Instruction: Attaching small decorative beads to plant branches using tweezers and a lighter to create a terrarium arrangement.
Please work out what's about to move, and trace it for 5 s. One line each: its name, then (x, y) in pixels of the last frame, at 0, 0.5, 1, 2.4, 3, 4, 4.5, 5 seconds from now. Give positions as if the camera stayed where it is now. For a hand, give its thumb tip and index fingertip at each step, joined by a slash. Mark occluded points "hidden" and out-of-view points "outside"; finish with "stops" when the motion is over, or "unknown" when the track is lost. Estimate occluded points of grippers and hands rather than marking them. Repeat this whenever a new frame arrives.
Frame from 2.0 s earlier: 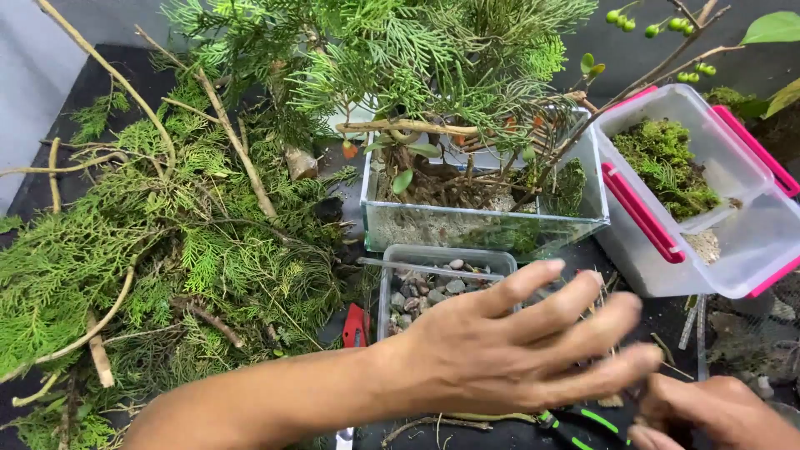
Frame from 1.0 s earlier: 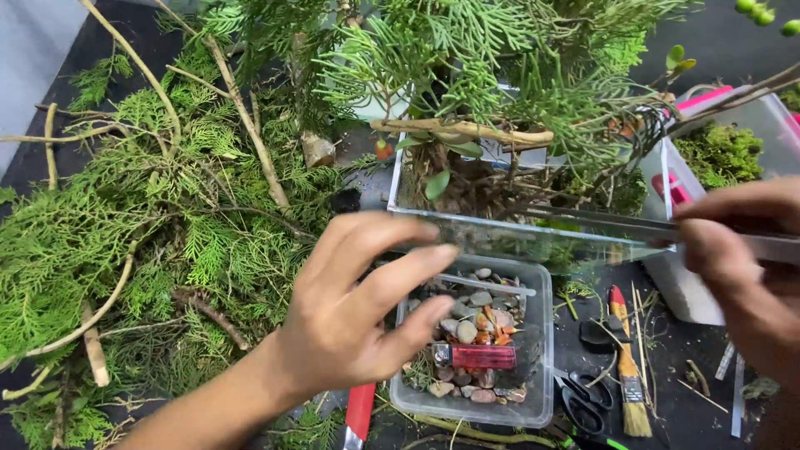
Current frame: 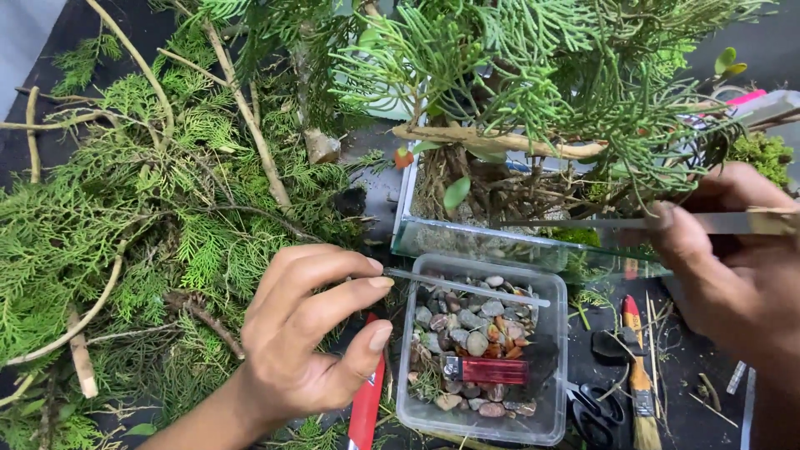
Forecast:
long metal tweezers: (681, 224) (703, 230) (717, 267) (682, 325) (683, 318) (702, 313) (672, 335) (659, 352)
red lighter: (486, 370) (486, 370) (486, 370) (486, 370) (486, 370) (473, 390) (427, 346) (421, 333)
small orange bud: hidden (530, 214) (525, 263) (485, 315) (494, 313) (515, 304) (495, 328) (473, 344)
left hand: (384, 326)/(380, 284) (461, 308)/(470, 291) (524, 312)/(560, 275) (485, 339)/(485, 332) (501, 361)/(506, 335) (473, 416)/(479, 368) (429, 321)/(475, 331) (426, 325)/(442, 320)
right hand: (654, 205)/(672, 222) outside outside outside/(754, 341) outside/(757, 334) outside/(786, 323) outside/(763, 349) (760, 377)/(718, 353)

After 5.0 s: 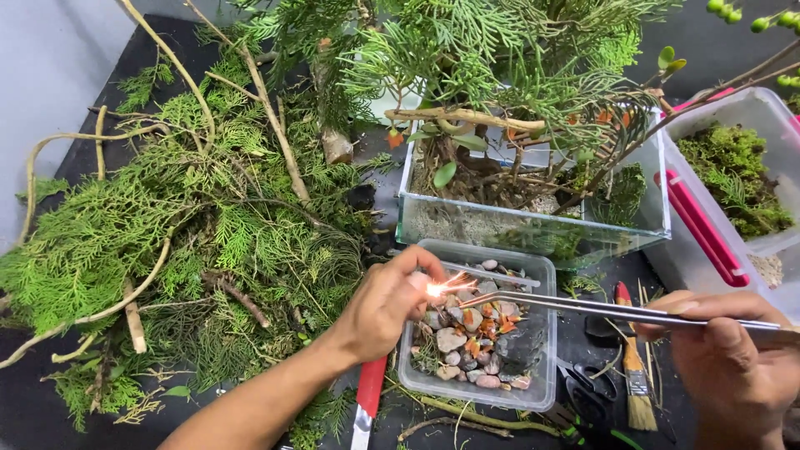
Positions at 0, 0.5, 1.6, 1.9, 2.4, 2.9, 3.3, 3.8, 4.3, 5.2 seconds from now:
long metal tweezers: (631, 314) (633, 308) (657, 281) (680, 242) (676, 249) (679, 253) (678, 243) (679, 239) stops
red lighter: (419, 297) (430, 300) (417, 288) (403, 278) (475, 216) (486, 213) (493, 201) (499, 189) (506, 185) (506, 183)
small orange bud: (468, 314) (462, 311) (488, 282) (510, 205) (504, 197) (511, 194) (513, 182) hidden hidden hidden
left hand: (421, 286)/(437, 287) (426, 286)/(440, 280) (409, 280)/(434, 268) (398, 279)/(422, 263) (532, 231)/(488, 195) (514, 216)/(503, 182) (514, 201)/(505, 163) (506, 185)/(507, 147) (513, 180)/(512, 143) (513, 178)/(515, 137)
right hand: (717, 327)/(683, 312) (707, 318)/(678, 308) (747, 298)/(710, 289) (776, 272)/(735, 261) (764, 289)/(728, 272) (764, 295)/(728, 273) (767, 293)/(737, 272) (772, 293)/(736, 267) stops

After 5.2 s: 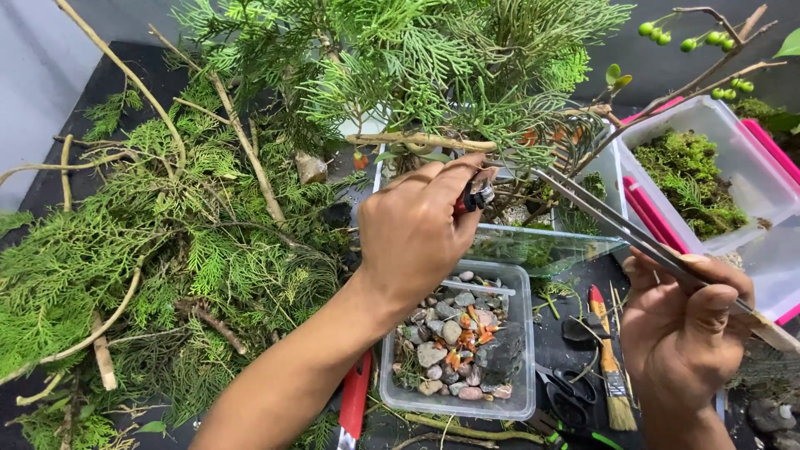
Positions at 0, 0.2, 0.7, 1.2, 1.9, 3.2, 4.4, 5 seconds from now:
right hand: (728, 291)/(694, 267) (727, 293)/(693, 265) (728, 293)/(696, 267) (727, 292)/(694, 263) (733, 293)/(701, 267) (732, 291)/(691, 262) (737, 290)/(696, 259) (744, 291)/(700, 262)

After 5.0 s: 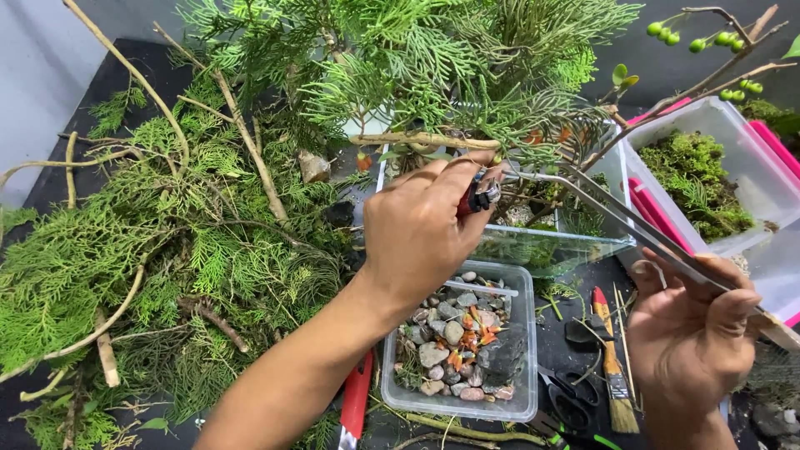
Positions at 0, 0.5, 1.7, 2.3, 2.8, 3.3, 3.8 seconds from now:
long metal tweezers: (652, 243) (652, 237) (636, 342) (598, 343) (597, 327) (594, 316) (622, 312)
red lighter: (478, 198) (470, 209) (426, 340) (385, 293) (383, 291) (385, 300) (410, 298)
left hand: (494, 198)/(481, 158) (496, 198)/(476, 159) (447, 345)/(453, 333) (427, 313)/(433, 301) (414, 322)/(433, 291) (432, 312)/(440, 300) (448, 320)/(452, 284)
right hand: (751, 296)/(706, 266) (758, 295)/(709, 268) (660, 348)/(627, 333) (618, 367)/(595, 346) (652, 343)/(632, 319) (636, 333)/(608, 310) (627, 320)/(608, 303)

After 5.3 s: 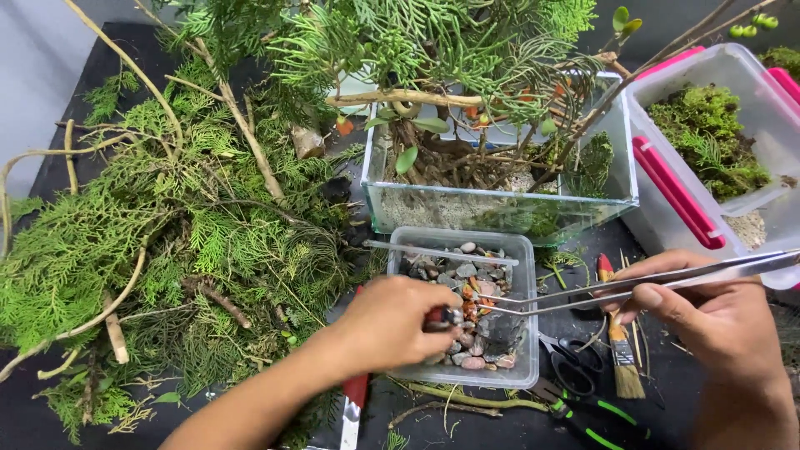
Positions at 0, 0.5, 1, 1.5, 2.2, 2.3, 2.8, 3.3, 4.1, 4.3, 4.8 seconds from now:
long metal tweezers: (644, 285) (634, 292) (631, 292) (637, 278) (637, 279) (637, 278) (646, 279) (652, 281) (718, 305) (715, 299) (730, 291)
red lighter: (436, 320) (415, 286) (416, 290) (329, 236) (361, 253) (366, 256) (341, 255) (311, 248) (511, 248) (512, 246) (499, 241)
translucent glue stick: (441, 252) (441, 252) (441, 252) (441, 252) (441, 255) (440, 255) (428, 242) (439, 221) (586, 190) (583, 190) (576, 194)
small orange bud: hidden (452, 322) (449, 326) (472, 286) (475, 286) (475, 286) (481, 285) (483, 289) (552, 297) (555, 291) (558, 279)
left hand: (456, 335)/(456, 330) (453, 314)/(450, 309) (453, 318)/(453, 314) (355, 247)/(339, 240) (378, 259)/(382, 235) (384, 259)/(387, 237) (363, 258)/(365, 241) (350, 246)/(345, 226) (523, 258)/(496, 232) (521, 259)/(500, 228) (537, 254)/(505, 187)
right hand: (634, 291)/(616, 282) (630, 302)/(608, 283) (618, 303)/(601, 286) (642, 280)/(620, 268) (646, 280)/(624, 268) (647, 283)/(624, 268) (661, 282)/(636, 267) (668, 283)/(637, 272) (797, 310)/(756, 291) (775, 295)/(755, 292) (798, 295)/(758, 275)

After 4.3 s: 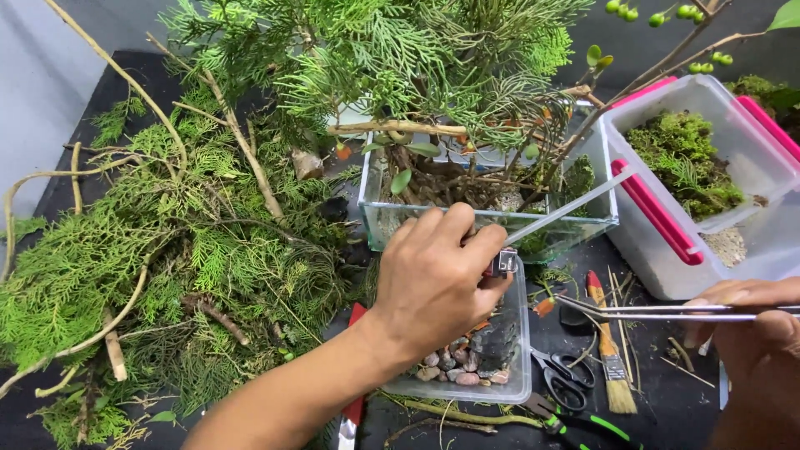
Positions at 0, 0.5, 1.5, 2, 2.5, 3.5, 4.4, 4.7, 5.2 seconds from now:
long metal tweezers: (694, 312) (707, 304) (692, 271) (690, 265) (654, 282) (640, 274) stops
red lighter: (500, 262) (487, 257) (422, 275) (456, 274) stops
small orange bud: (544, 306) (546, 295) (516, 274) (519, 268) (480, 297) (455, 289) stops
left hand: (508, 275)/(488, 246) (523, 270)/(491, 207) (428, 283)/(427, 303) (447, 261)/(465, 296) (442, 255)/(486, 262) (450, 263)/(447, 299) (445, 266)/(449, 299) (445, 263)/(463, 294) (445, 263)/(478, 276)
right hand: (747, 308)/(730, 305) (767, 307)/(731, 289) (719, 276)/(693, 260) (747, 265)/(714, 245) (669, 285)/(644, 271) (642, 278)/(620, 266) (641, 275)/(620, 268) (639, 267)/(620, 268) (641, 265)/(624, 265)

